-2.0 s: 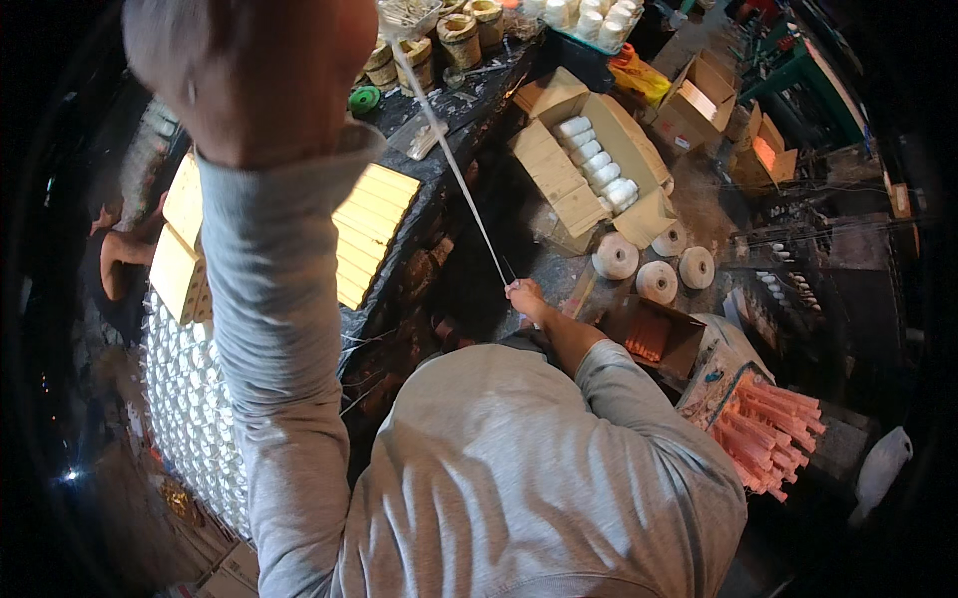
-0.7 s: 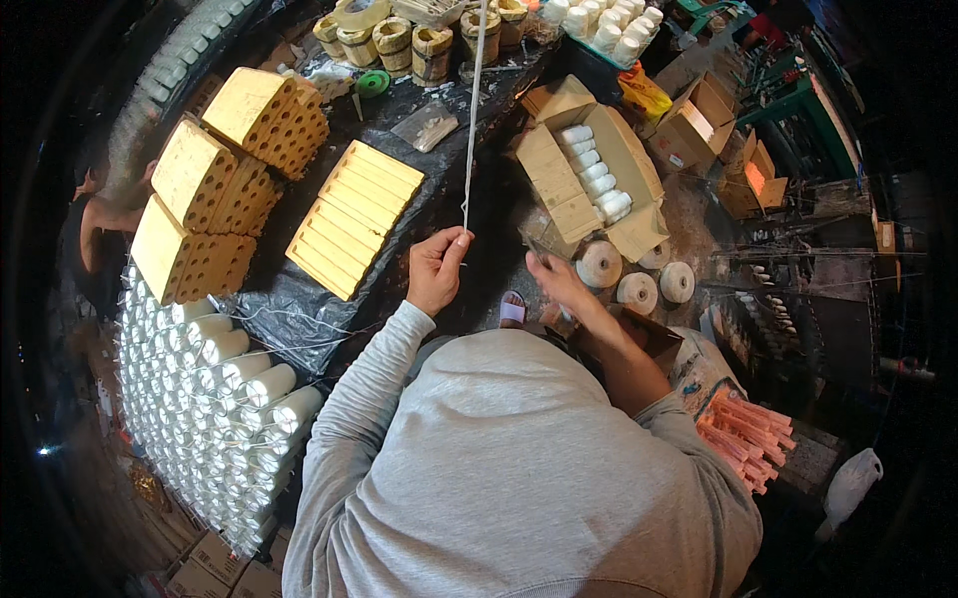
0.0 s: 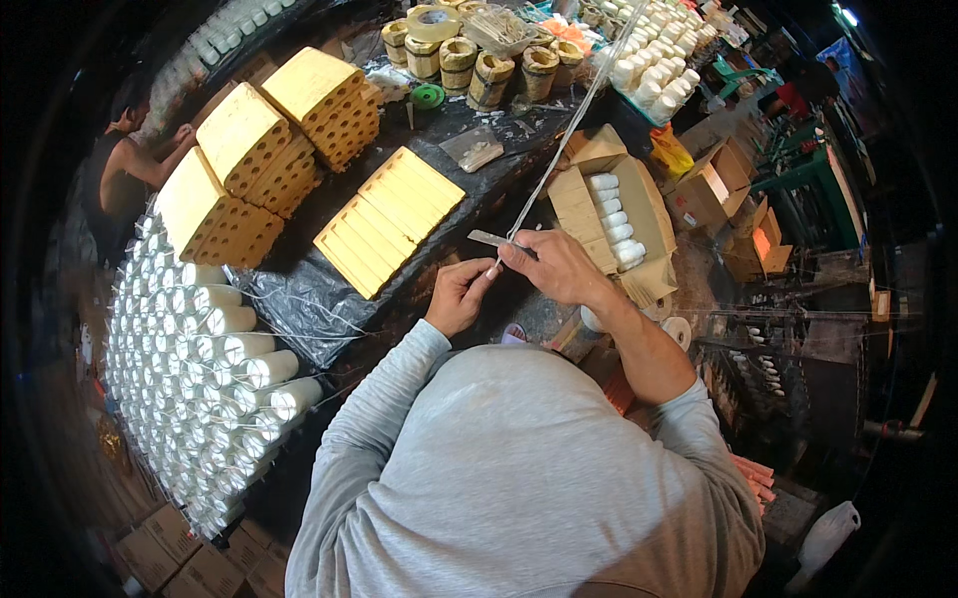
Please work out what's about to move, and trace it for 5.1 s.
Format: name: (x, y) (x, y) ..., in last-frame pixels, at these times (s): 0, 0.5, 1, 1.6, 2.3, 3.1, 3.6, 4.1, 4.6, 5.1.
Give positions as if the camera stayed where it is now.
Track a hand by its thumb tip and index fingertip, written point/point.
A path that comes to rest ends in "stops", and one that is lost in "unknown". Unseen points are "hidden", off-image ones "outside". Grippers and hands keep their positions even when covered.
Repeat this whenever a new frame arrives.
small metal knife: (504, 244) (530, 260) (602, 299) (641, 206) (571, 200) (534, 312) (502, 300) (524, 320) (584, 330) (560, 241)
long white wick string: (554, 157) (570, 166) (628, 173) (581, 176) (645, 56) (703, 197) (527, 275) (547, 187) (578, 162) (556, 162)
cut white wick length: hidden hidden hidden hidden (258, 270) (236, 258) (253, 263) stops
left hand: (493, 271)/(496, 267) (504, 256)/(517, 235) (588, 277)/(592, 272) (541, 277)/(545, 268) (89, 263)/(80, 240) (150, 126)/(146, 115) (705, 5)/outside unknown
right hand: (501, 252)/(530, 263) (525, 245)/(540, 290) (606, 280)/(592, 324) (629, 216)/(589, 175) (542, 181)/(542, 199) (514, 298)/(516, 305) (496, 305)/(495, 313) (520, 326)/(527, 329) (577, 341)/(583, 342) (561, 263)/(564, 257)

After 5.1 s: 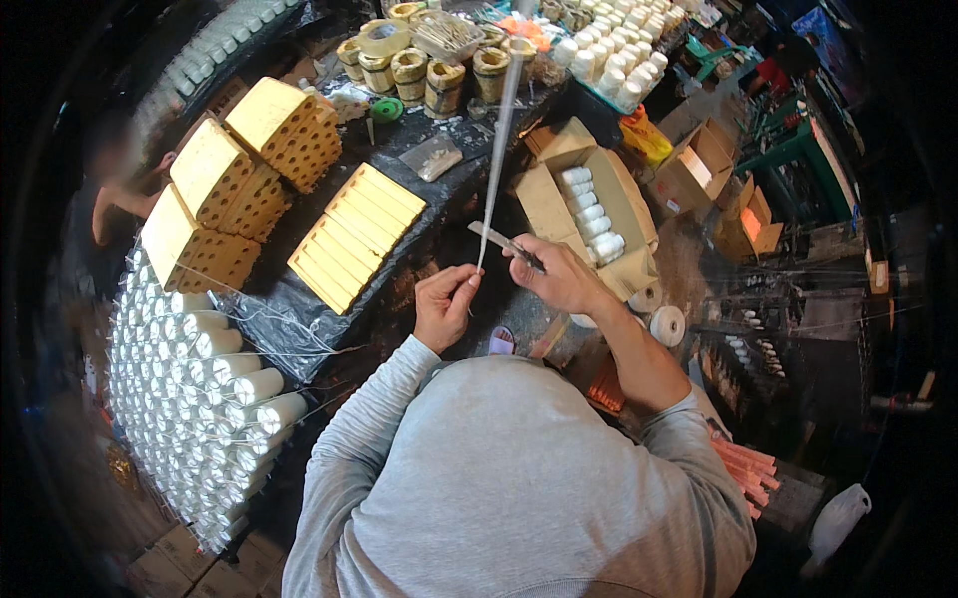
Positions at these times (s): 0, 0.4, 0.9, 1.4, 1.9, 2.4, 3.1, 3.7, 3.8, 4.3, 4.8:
small metal knife: (506, 244) (457, 261) (471, 263) (510, 275) (624, 170) (599, 204) hidden hidden hidden hidden hidden
long white wick string: (497, 164) (510, 153) (507, 179) (548, 159) (502, 120) (583, 136) (687, 135) (738, 225) (733, 215) (643, 242) (523, 218)
cut white wick length: hidden hidden hidden hidden hidden hidden (240, 245) (249, 263) (251, 263) (267, 274) (267, 274)
left hand: (474, 278)/(477, 272) (456, 283)/(461, 275) (452, 265)/(479, 218) (513, 268)/(517, 265) (507, 265)/(507, 259) (478, 320)/(474, 262) (63, 144)/(69, 133) (106, 154)/(107, 149) (124, 149)/(121, 149) (581, 23)/outside outside
right hand: (504, 267)/(515, 259) (453, 267)/(496, 270) (470, 264)/(493, 306) (521, 289)/(544, 318) (603, 170)/(556, 120) (571, 185)/(561, 200) (535, 301)/(534, 307) (526, 328)/(533, 340) (524, 326)/(530, 338) (507, 335)/(512, 342) (521, 353)/(529, 352)

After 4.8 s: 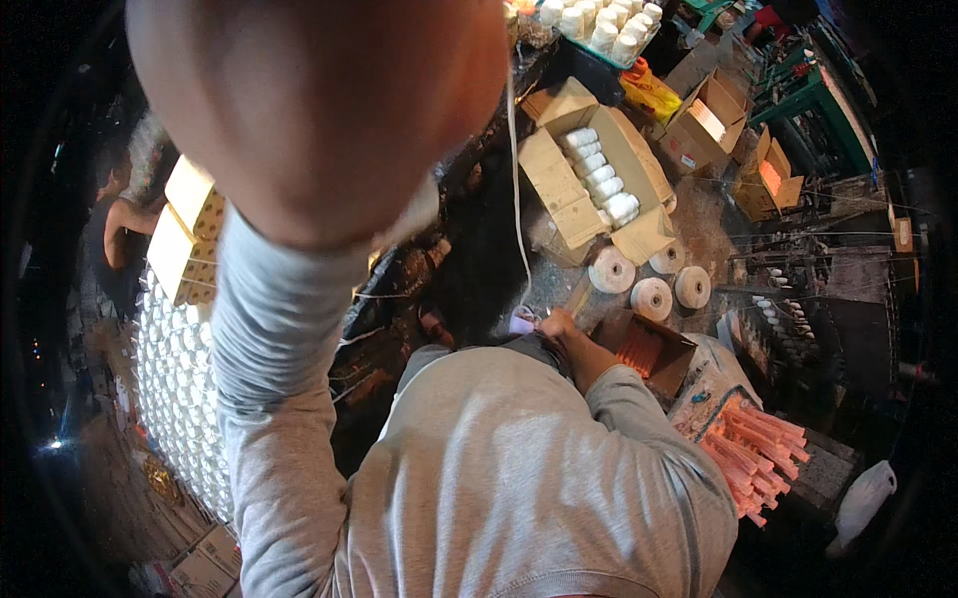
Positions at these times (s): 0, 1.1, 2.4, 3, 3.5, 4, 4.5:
small metal knife: hidden (464, 220) (585, 294) (607, 132) (546, 189) (498, 191) (508, 203)
long white wick string: (516, 187) (522, 80) (472, 60) (561, 48) (529, 30) (484, 99) (528, 63)
right hand: (540, 325)/(549, 323) (462, 241)/(520, 232) (549, 322)/(577, 309) (547, 126)/(524, 128) (502, 193)/(503, 205) (460, 197)/(466, 207) (481, 191)/(483, 198)

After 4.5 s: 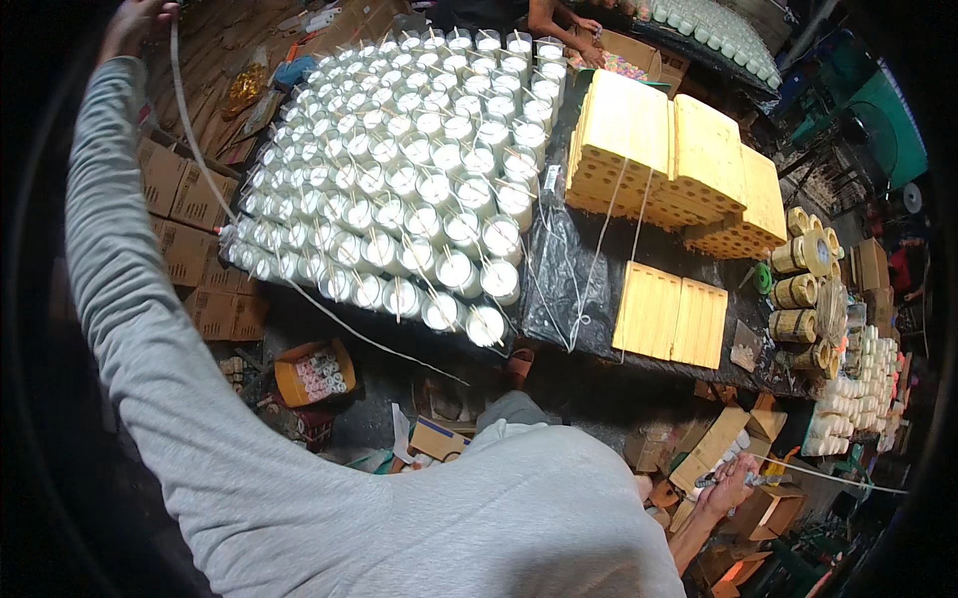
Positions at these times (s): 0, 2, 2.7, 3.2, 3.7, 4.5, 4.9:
small metal knife: (744, 480) (635, 463) (661, 487) (733, 486) (750, 524) (772, 581) hidden
long white wick string: (823, 475) (813, 572) (783, 450) (788, 464) (807, 489) (817, 474) (800, 531)
right hand: (748, 459)/(742, 459) (629, 465)/(628, 467) (666, 479)/(651, 481) (730, 506)/(719, 500) (726, 536)/(695, 548) (775, 572)/(783, 543) unknown

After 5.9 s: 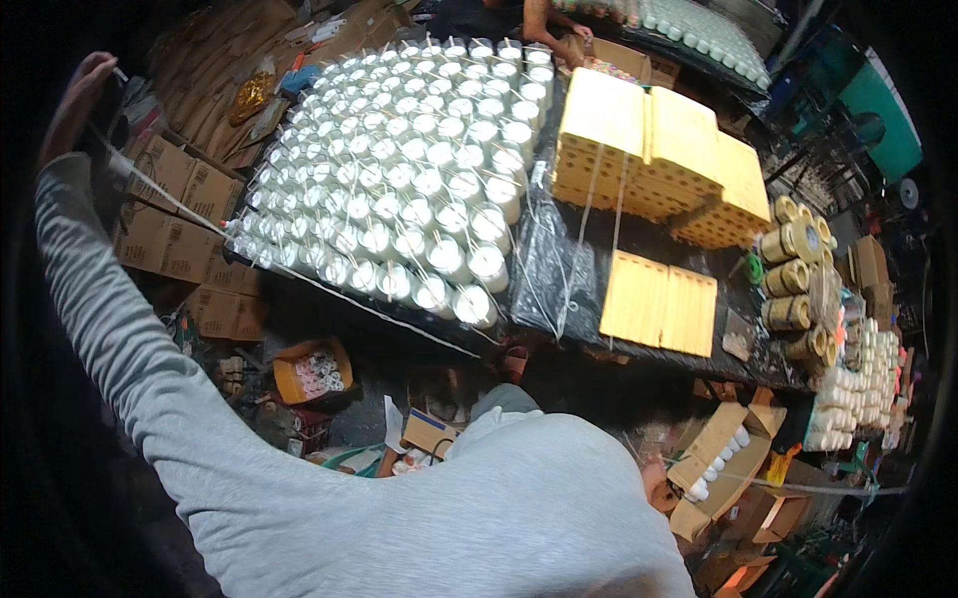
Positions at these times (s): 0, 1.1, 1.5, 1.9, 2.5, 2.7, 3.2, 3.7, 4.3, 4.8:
small metal knife: hidden hidden hidden (617, 464) (633, 481) (639, 488) (657, 507) (751, 501) (727, 539) (740, 569)
long white wick string: (801, 487) (773, 473) (757, 465) (689, 355) (793, 498) (795, 479) (798, 472) (812, 472) (810, 532) (801, 536)
right hand: (656, 455)/(656, 453) (624, 447)/(624, 442) (602, 443)/(596, 449) (604, 466)/(616, 462) (567, 510)/(563, 519) (577, 499)/(575, 507) (682, 493)/(665, 485) (750, 529)/(733, 517) (734, 545)/(705, 551) (751, 576)/(723, 557)

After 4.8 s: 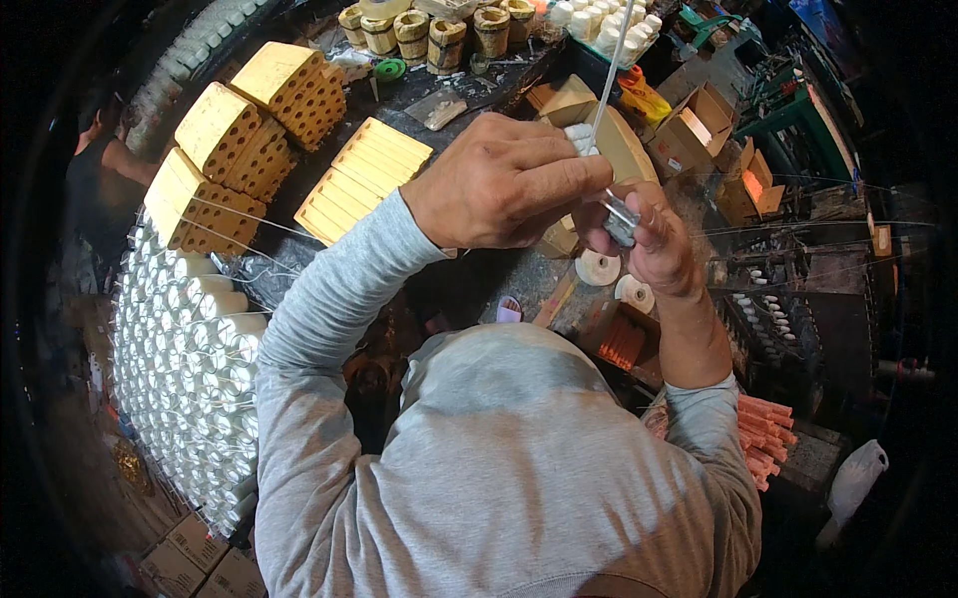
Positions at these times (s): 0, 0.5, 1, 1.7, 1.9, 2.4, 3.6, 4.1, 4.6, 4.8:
small metal knife: (618, 214) (651, 210) (633, 206) (519, 166) (528, 164) (592, 186) (688, 9) (559, 196) (546, 209) (561, 224)
long white wick string: (608, 90) (613, 87) (616, 94) (559, 48) (563, 33) (578, 4) (523, 140) (566, 115) (599, 81) (612, 115)
cut white wick length: hidden hidden hidden hidden hidden hidden (418, 330) (259, 518) (232, 551) (150, 492)
left hand: (572, 194)/(611, 170) (603, 191)/(604, 180) (592, 212)/(598, 172) (518, 195)/(523, 184) (502, 169)/(525, 158) (575, 171)/(599, 149) (348, 308)/(360, 273) unknown
right hand: (636, 200)/(588, 235) (672, 196)/(591, 215) (662, 198)/(605, 223) (541, 153)/(567, 191) (555, 151)/(571, 195) (611, 177)/(598, 235) outside (548, 156)/(548, 164) (536, 175)/(532, 180) (551, 192)/(547, 200)

